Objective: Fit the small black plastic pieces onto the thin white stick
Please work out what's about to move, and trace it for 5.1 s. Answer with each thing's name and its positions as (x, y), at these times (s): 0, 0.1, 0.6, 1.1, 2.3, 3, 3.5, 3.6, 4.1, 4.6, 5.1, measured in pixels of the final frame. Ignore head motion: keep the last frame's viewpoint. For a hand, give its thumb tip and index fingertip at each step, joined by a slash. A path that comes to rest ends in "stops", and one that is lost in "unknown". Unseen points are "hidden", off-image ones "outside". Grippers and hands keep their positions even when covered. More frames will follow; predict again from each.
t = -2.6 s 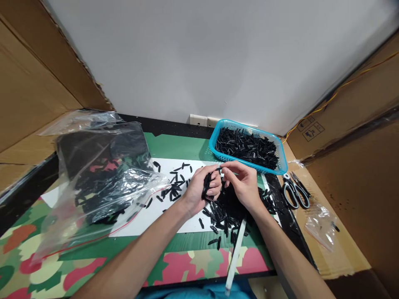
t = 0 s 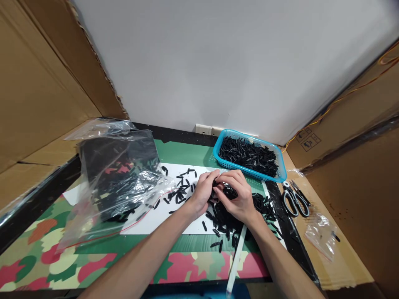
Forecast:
right hand: (217, 187)/(214, 182) (218, 187)/(214, 182) (224, 179)/(221, 179) (226, 175)/(223, 174) (243, 160)/(243, 160) (219, 189)/(213, 182) (227, 179)/(224, 178) (228, 177)/(225, 176) stops

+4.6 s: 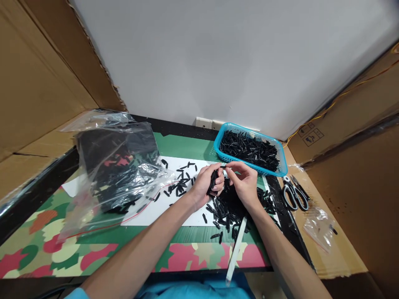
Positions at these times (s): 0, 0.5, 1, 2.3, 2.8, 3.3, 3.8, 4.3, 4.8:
left hand: (224, 163)/(219, 174) (222, 165)/(219, 174) (223, 166)/(219, 174) (216, 160)/(218, 176) (220, 158)/(218, 181) (220, 162)/(216, 174) (223, 163)/(218, 173) stops
right hand: (227, 168)/(226, 167) (226, 169)/(225, 168) (226, 168)/(227, 167) (235, 155)/(233, 153) (222, 174)/(216, 173) (225, 168)/(223, 169) (225, 167)/(224, 167) (225, 167)/(225, 168) (226, 167)/(226, 164)

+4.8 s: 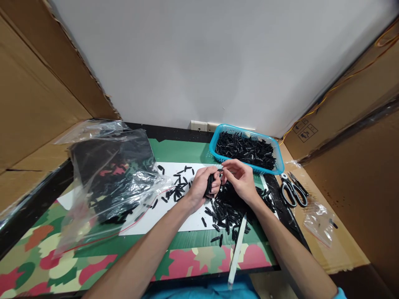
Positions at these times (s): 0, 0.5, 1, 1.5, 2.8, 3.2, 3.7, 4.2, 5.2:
handful of black plastic pieces: (209, 185) (208, 184) (207, 184) (208, 185) (207, 185) (204, 182) (197, 177) (202, 182) (208, 186)
left hand: (220, 167)/(215, 178) (218, 165)/(213, 177) (218, 166)/(214, 177) (218, 166)/(213, 178) (217, 163)/(213, 177) (213, 161)/(208, 174) (203, 157)/(200, 169) (212, 161)/(207, 173) (219, 162)/(213, 177)
right hand: (222, 170)/(222, 166) (221, 170)/(220, 169) (229, 166)/(226, 169) (245, 159)/(241, 158) (223, 170)/(222, 172) (220, 174)/(222, 178) (204, 210)/(204, 210) (221, 173)/(222, 172) (220, 173)/(221, 170)

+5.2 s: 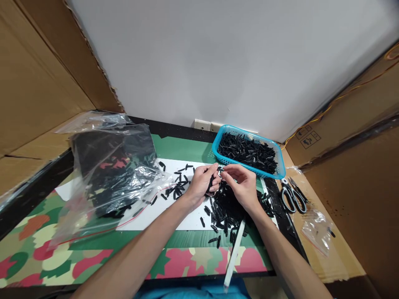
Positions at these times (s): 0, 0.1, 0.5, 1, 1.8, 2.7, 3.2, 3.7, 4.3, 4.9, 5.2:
left hand: (222, 162)/(215, 176) (222, 162)/(215, 176) (223, 162)/(215, 176) (222, 163)/(215, 176) (223, 162)/(218, 179) (225, 164)/(215, 179) (221, 164)/(212, 180) (219, 167)/(213, 184) stops
right hand: (222, 174)/(223, 170) (223, 173)/(222, 171) (223, 173)/(221, 173) (222, 175)/(222, 175) (222, 174)/(222, 176) (224, 173)/(220, 174) (224, 174)/(220, 176) (225, 176)/(222, 181) (237, 158)/(234, 161) (216, 177)/(212, 177) (218, 177)/(214, 175)

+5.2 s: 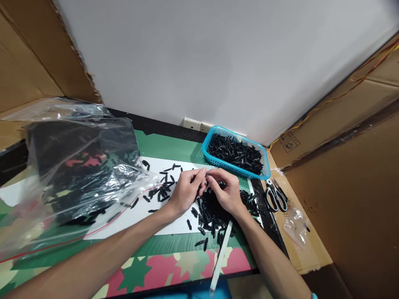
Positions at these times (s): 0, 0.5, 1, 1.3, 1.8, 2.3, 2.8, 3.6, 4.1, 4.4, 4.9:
thin white stick: (221, 255) (221, 255) (221, 255) (221, 255) (221, 255) (222, 261) (260, 188) (193, 229) (212, 229) (208, 200) (249, 203)
handful of black plastic pieces: (198, 189) (199, 189) (199, 189) (199, 189) (199, 190) (197, 189) (198, 189) (192, 184) (191, 190) (193, 197) (193, 197)
left hand: (208, 169)/(203, 188) (209, 170)/(204, 187) (210, 170)/(203, 186) (211, 171)/(203, 185) (211, 171)/(204, 185) (210, 172)/(202, 188) (211, 172)/(202, 187) (203, 165)/(196, 177) (203, 168)/(197, 180) (204, 172)/(201, 180) (210, 176)/(201, 188)
right hand: (209, 178)/(205, 176) (211, 178)/(206, 176) (210, 178)/(206, 177) (211, 178)/(207, 176) (214, 176)/(212, 176) (238, 237)/(229, 239) (237, 188)/(240, 189) (201, 219)/(193, 222) (198, 208)/(197, 210) (195, 188)/(194, 190) (241, 185)/(220, 177)

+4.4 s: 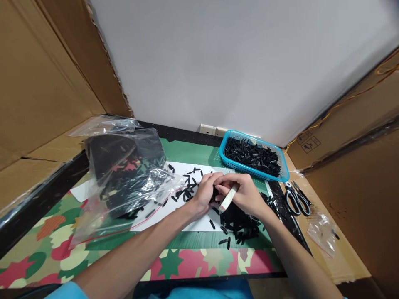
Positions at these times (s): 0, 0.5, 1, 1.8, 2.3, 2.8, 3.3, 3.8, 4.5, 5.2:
thin white stick: (229, 198) (269, 200) (257, 190) (260, 187) (260, 188) (261, 188) (257, 199) (252, 209) (247, 208) (258, 191)
handful of black plastic pieces: (214, 194) (214, 194) (214, 191) (216, 191) (218, 190) (217, 190) (213, 190) (213, 190) (216, 193) (219, 186)
left hand: (223, 172)/(220, 179) (229, 175)/(221, 186) (230, 179)/(216, 187) (232, 176)/(220, 186) (232, 175)/(221, 187) (232, 176)/(220, 186) (230, 176)/(217, 184) (228, 177)/(217, 184) (232, 177)/(220, 185) (229, 170)/(221, 185)
right hand: (216, 186)/(215, 188) (260, 184)/(238, 176) (240, 176)/(241, 171) (237, 184)/(239, 185) (236, 183)/(240, 187) (235, 185)/(238, 186) (235, 188)/(236, 193) (233, 191)/(232, 197) (234, 184)/(234, 192) (234, 182)/(236, 185)

